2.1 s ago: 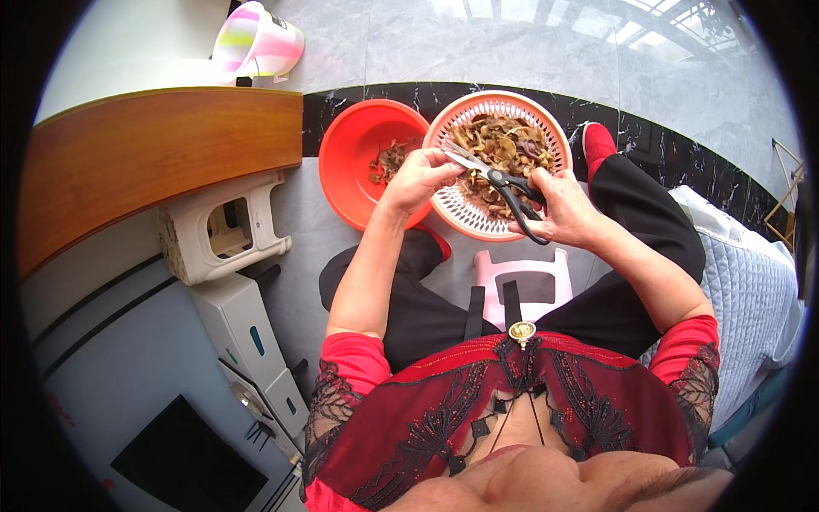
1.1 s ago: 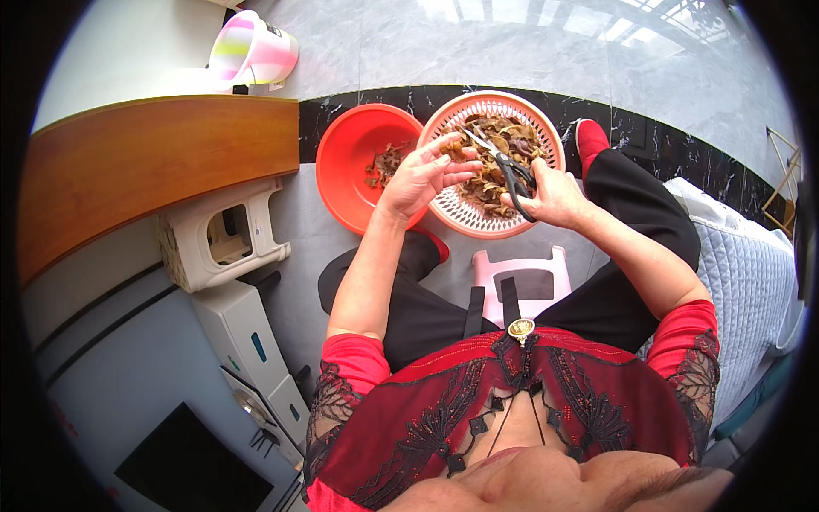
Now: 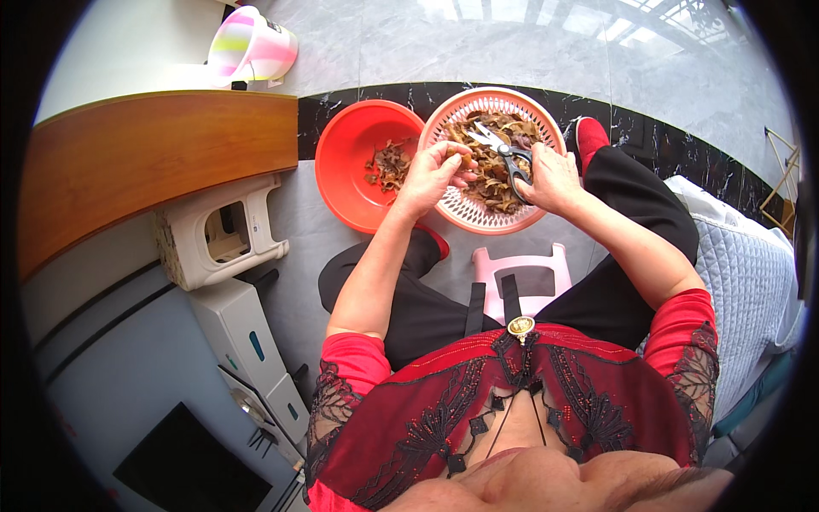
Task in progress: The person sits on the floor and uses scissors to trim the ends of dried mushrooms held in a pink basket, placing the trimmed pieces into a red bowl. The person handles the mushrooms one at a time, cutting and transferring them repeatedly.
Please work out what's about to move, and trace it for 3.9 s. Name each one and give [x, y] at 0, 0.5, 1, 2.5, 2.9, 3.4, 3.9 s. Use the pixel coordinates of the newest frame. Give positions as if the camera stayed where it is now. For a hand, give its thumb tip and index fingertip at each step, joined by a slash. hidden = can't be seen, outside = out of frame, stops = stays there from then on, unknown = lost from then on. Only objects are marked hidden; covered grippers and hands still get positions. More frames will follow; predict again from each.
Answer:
black-handled scissors: [503, 148] [496, 156] [496, 149] [486, 154] [486, 157] [485, 164] [485, 164]
brown dried mushroom: [463, 163] [462, 161] [435, 155] [427, 124] [437, 130] stops
left hand: [459, 156]/[468, 149] [456, 161]/[468, 152] [427, 160]/[438, 143] [423, 129]/[420, 118] [428, 133]/[437, 125] stops
right hand: [521, 181]/[539, 160] [517, 183]/[535, 166] [515, 176]/[535, 163] [505, 200]/[528, 180] [507, 198]/[531, 182] [503, 202]/[529, 187] [501, 205]/[527, 190]

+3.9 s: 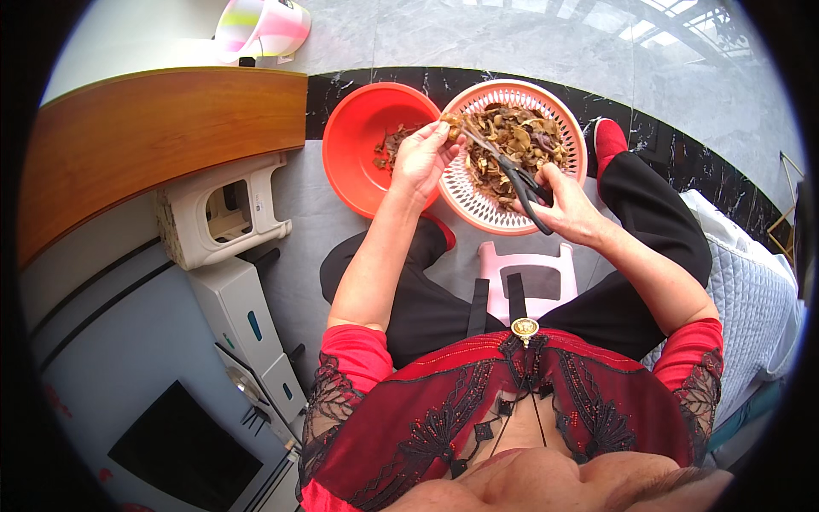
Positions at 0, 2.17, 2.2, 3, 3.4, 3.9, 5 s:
black-handled scissors: [503, 161] [504, 163] [504, 163] [506, 162] [516, 150] [521, 146] [519, 143]
brown dried mushroom: [453, 125] [455, 123] [455, 123] [454, 122] [453, 122] [462, 127] [474, 141]
right hand: [517, 206]/[544, 192] [519, 207]/[547, 190] [520, 207]/[548, 190] [519, 208]/[548, 191] [522, 198]/[551, 183] [523, 187]/[552, 176] [525, 179]/[555, 169]

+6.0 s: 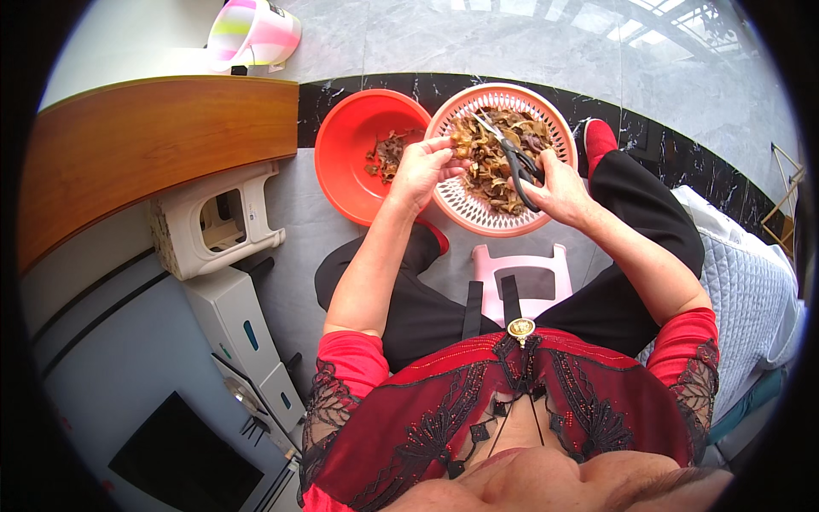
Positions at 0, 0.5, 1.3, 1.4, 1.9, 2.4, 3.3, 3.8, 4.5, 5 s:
small thin dried mushroom: hidden hidden hidden hidden hidden [468, 171] [482, 168] [441, 137] hidden hidden
left hand: [450, 150]/[458, 141] [448, 147]/[454, 139] [443, 152]/[445, 148] [453, 168]/[457, 165] [459, 176]/[456, 171] [466, 180]/[463, 178] [480, 169]/[486, 159] [430, 145]/[440, 135] [453, 167]/[455, 165] [456, 172]/[453, 172]
right hand: [513, 181]/[541, 170] [517, 180]/[541, 171] [518, 171]/[540, 165] [519, 171]/[541, 165] [515, 173]/[538, 163] [518, 173]/[540, 164] [520, 164]/[538, 161] [516, 165]/[536, 164] stops

